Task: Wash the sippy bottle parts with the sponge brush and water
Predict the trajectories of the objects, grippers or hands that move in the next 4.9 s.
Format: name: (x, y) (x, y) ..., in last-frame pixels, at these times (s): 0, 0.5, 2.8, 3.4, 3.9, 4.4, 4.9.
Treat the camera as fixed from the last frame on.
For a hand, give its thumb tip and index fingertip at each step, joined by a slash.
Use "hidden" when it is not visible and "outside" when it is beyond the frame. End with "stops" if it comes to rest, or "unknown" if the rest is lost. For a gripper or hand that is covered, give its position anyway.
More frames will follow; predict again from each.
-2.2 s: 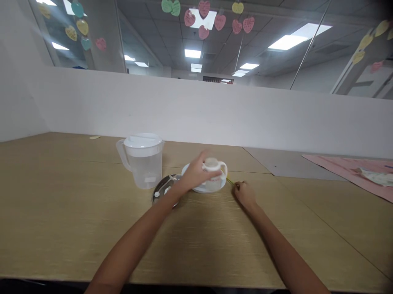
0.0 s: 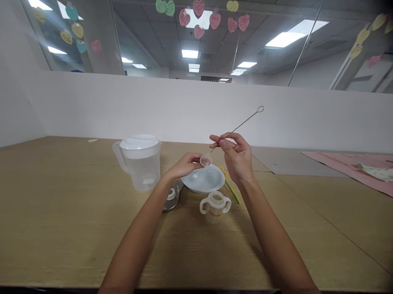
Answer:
thin wire straw brush: (236, 129) (218, 140) hidden (198, 182) stops
clear silicone nipple with straw: (206, 160) (206, 154) (205, 151) (205, 154) (208, 165) (205, 163) (202, 161)
left hand: (206, 166)/(210, 164) (207, 160)/(211, 157) (205, 156)/(206, 153) (205, 160)/(204, 158) (197, 164)/(196, 159) (174, 182)/(171, 181) (170, 188)/(167, 187)
right hand: (220, 141)/(221, 139) (211, 148)/(209, 147) unknown

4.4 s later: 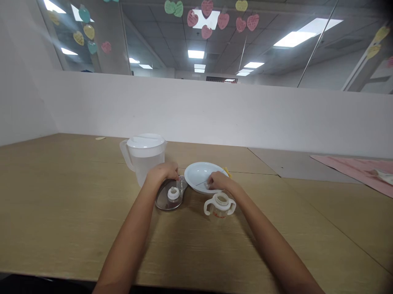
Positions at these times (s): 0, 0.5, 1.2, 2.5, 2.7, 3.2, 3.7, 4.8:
clear silicone nipple with straw: (211, 163) (208, 161) (224, 166) (210, 167) (211, 167) (222, 164) (230, 162) (218, 186)
white screw collar ring: (174, 194) (174, 194) (179, 178) (208, 172) (212, 170) (224, 163) (230, 165) (218, 195)
left hand: (178, 181)/(175, 180) (175, 187)/(171, 186) (175, 175)/(180, 175) (206, 168)/(208, 170) (213, 167)/(213, 169) (217, 166)/(222, 165) (219, 200)/(224, 165) (208, 206)/(213, 197)
right hand: (212, 189)/(209, 187) (209, 164)/(206, 167) (227, 174)/(221, 175) (211, 185)/(204, 157) (203, 173)/(202, 150) (218, 161)/(216, 160) (225, 167)/(227, 163) (221, 189)/(212, 193)

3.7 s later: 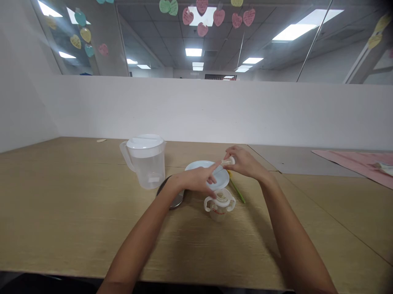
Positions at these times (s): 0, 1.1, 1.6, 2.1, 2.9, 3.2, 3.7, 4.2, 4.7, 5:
clear sippy bottle with white handles: (220, 204) (213, 201) (213, 202) (213, 203) (212, 201) (212, 201) (212, 201) (214, 203) (211, 203) (211, 206)
clear silicone nipple with straw: (228, 159) (216, 184) hidden hidden (214, 184) stops
white screw collar ring: (228, 163) (216, 192) stops
clear dome bottle cap: hidden hidden hidden hidden (178, 181) (205, 165) (214, 180) (215, 182) (212, 186) (213, 186)
left hand: (218, 197)/(222, 162) (208, 203)/(213, 194) (208, 203)/(214, 193) (209, 203)/(215, 188) (179, 180)/(177, 177) (201, 168)/(205, 158) (212, 186)/(217, 177) (218, 202)/(206, 172) (218, 203)/(213, 189) (218, 205)/(212, 188)
right hand: (223, 165)/(226, 160) (221, 186)/(211, 190) (209, 182)/(213, 181) (213, 181)/(209, 174) (214, 173)/(216, 170) (220, 172)/(217, 165) (219, 187)/(218, 182) (217, 189)/(214, 174) (209, 187)/(206, 183) (208, 186)/(207, 183)

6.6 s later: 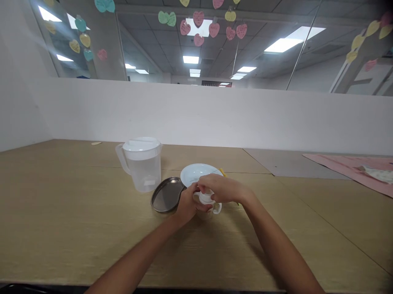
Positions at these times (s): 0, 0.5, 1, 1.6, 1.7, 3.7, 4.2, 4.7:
clear silicone nipple with straw: hidden (209, 187) (217, 156) (211, 169) (209, 170) (197, 177) (185, 186) hidden
white screw collar ring: (206, 197) (208, 195) (214, 162) (210, 173) (207, 175) (196, 184) (186, 190) (187, 191)
left hand: (212, 208)/(205, 192) (212, 208)/(206, 188) (212, 206)/(204, 186) (207, 201)/(207, 187) (206, 199)/(206, 186) (198, 196)/(195, 181) unknown
right hand: (213, 196)/(206, 196) (207, 185)/(211, 186) (221, 154)/(221, 151) (212, 165)/(209, 164) (210, 166)/(208, 165) (199, 172)/(186, 166) (181, 188)/(175, 183) (185, 188)/(184, 188)

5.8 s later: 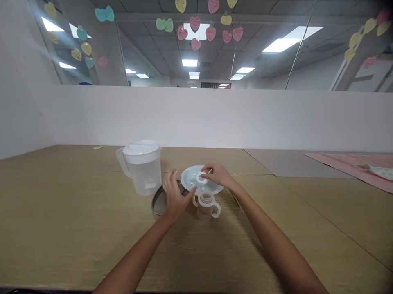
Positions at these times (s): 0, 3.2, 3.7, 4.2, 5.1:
yellow sponge brush with green handle: (235, 198) (235, 198) (235, 198) (235, 198) (230, 185)
white screw collar ring: (201, 179) (208, 185) stops
translucent pitcher with white lid: (144, 167) (175, 168) hidden hidden (144, 167)
left hand: (194, 187)/(177, 170) (175, 185)/(153, 164) unknown

